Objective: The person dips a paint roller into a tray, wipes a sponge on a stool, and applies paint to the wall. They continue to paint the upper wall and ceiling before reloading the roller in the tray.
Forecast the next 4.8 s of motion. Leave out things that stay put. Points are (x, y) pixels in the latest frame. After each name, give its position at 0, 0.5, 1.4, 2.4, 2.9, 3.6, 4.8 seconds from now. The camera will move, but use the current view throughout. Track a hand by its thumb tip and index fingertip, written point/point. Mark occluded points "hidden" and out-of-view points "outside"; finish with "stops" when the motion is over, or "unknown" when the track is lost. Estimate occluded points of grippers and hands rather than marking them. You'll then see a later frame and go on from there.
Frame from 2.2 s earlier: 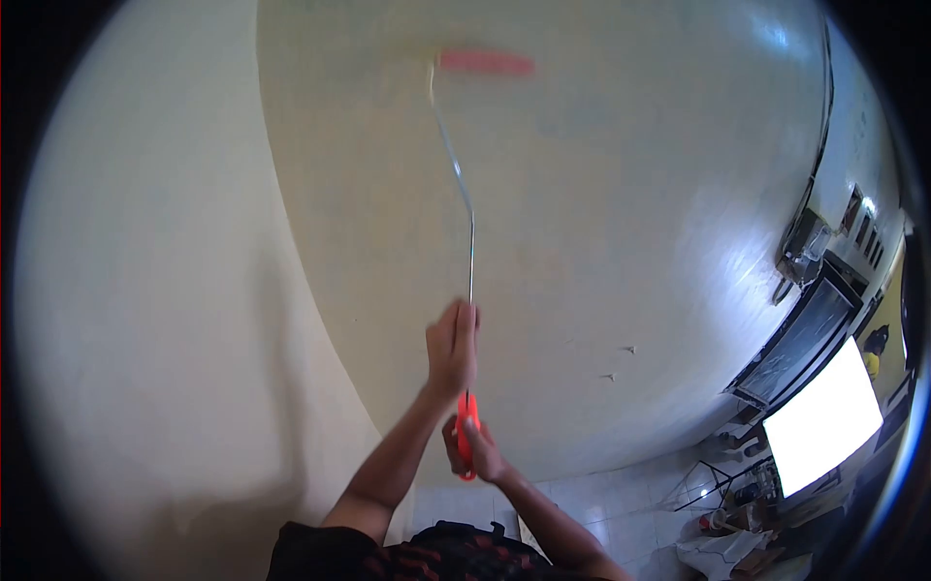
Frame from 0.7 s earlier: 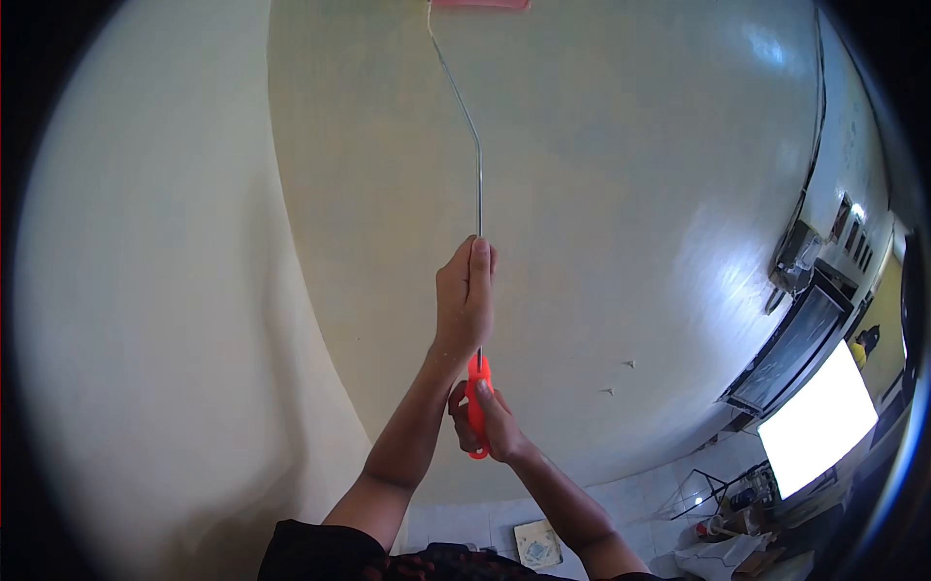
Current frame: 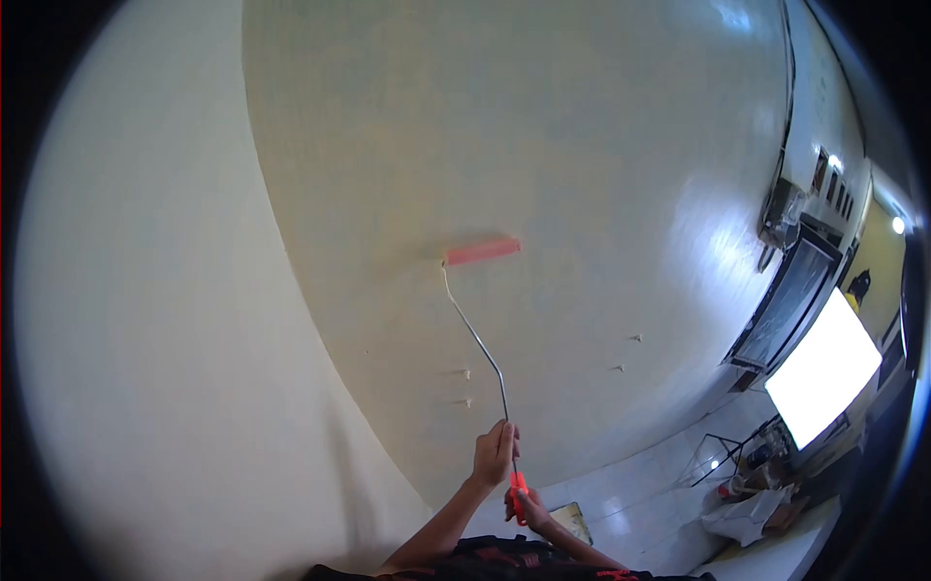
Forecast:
long paint roller with orange handle: (500, 378) (495, 365) (510, 294) (611, 122) (573, 298) (644, 267) (596, 413)
left hand: (508, 424)/(516, 440) (505, 414)/(516, 428) (524, 348)/(535, 363) (617, 141)/(633, 162) (587, 329)/(596, 341) (655, 292)/(659, 309) (613, 444)/(611, 451)
right hand: (520, 487)/(506, 500) (512, 485)/(501, 502) (531, 452)/(507, 470) (627, 329)/(584, 361) (584, 452)/(554, 465) (653, 425)/(624, 444) (617, 504)/(604, 522)

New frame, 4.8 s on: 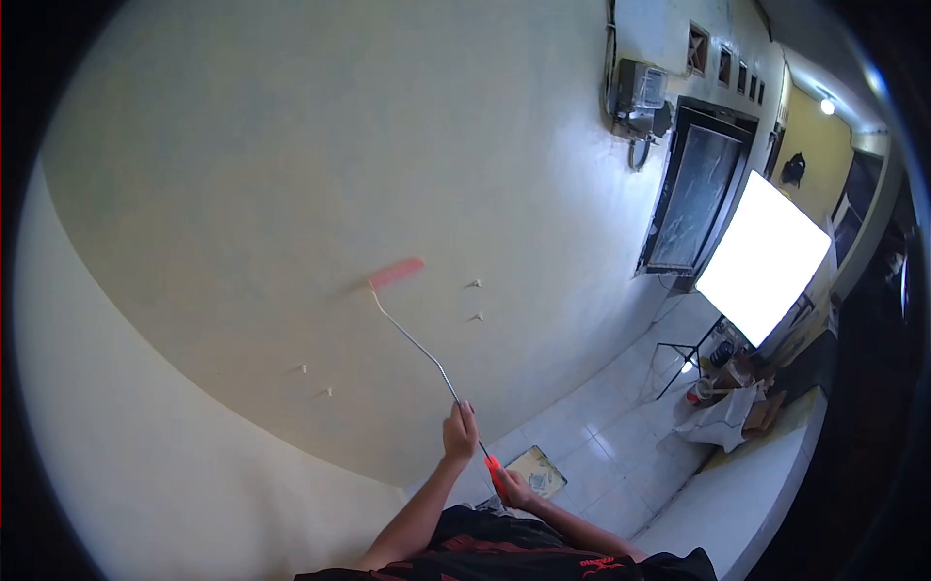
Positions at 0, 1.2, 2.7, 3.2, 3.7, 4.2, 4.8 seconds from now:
long paint roller with orange handle: (444, 376) (514, 445) (529, 469) (545, 488) (552, 490) (552, 495) (548, 499)
left hand: (466, 405)/(471, 412) (533, 463)/(541, 474) (516, 499)/(511, 502) (523, 495)/(518, 498) (524, 493)/(520, 495) (529, 499)/(524, 499) (530, 496)/(527, 497)
right hand: (499, 466)/(494, 485) (563, 520)/(571, 527) (534, 482)/(536, 484) (550, 504)/(554, 510) (561, 502)/(564, 508) (560, 508)/(562, 514) (552, 512)/(554, 520)

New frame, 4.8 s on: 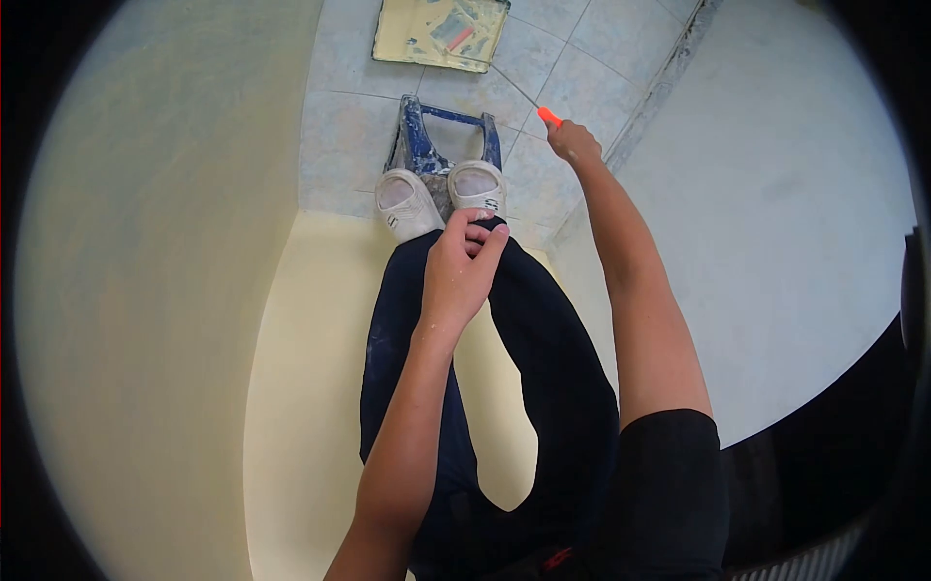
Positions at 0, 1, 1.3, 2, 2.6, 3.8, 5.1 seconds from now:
long paint roller with orange handle: (516, 87) (507, 97) (489, 70) (496, 66) (486, 57) (479, 79) (469, 75)
left hand: (503, 229)/(491, 219) (493, 237)/(490, 221) (504, 237)/(495, 223) (501, 232)/(489, 216) (512, 228)/(497, 210) (522, 233)/(510, 208) (506, 199)/(479, 164)
right hand: (549, 121)/(561, 131) (535, 125)/(549, 140) (513, 103)/(523, 117) (537, 92)/(550, 100) (529, 78)/(546, 83) (509, 111)/(526, 124) (502, 111)/(517, 139)

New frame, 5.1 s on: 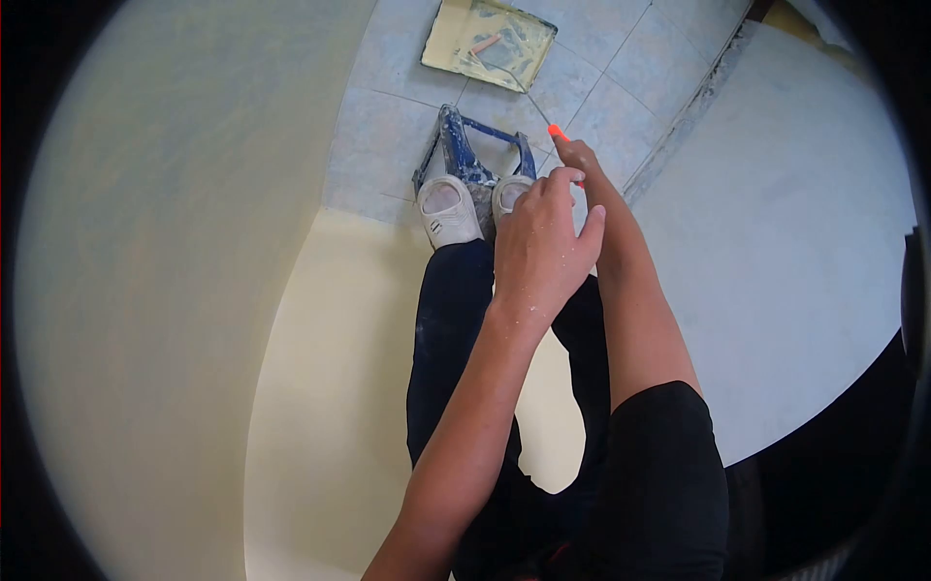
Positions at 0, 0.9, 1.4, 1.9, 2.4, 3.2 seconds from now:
long paint roller with orange handle: (527, 93) (536, 109) (535, 114) (544, 106) (545, 101) (546, 119)
left hand: (597, 212)/(572, 177) (622, 211)/(593, 166) (627, 220)/(608, 187) (632, 231)/(621, 206) (612, 231)/(603, 204) (599, 255)/(587, 229)
right hand: (555, 132)/(563, 161) (562, 157)/(568, 181) (563, 147)/(574, 178) (569, 127)/(587, 162) (563, 123)/(581, 157) (570, 155)/(582, 193)

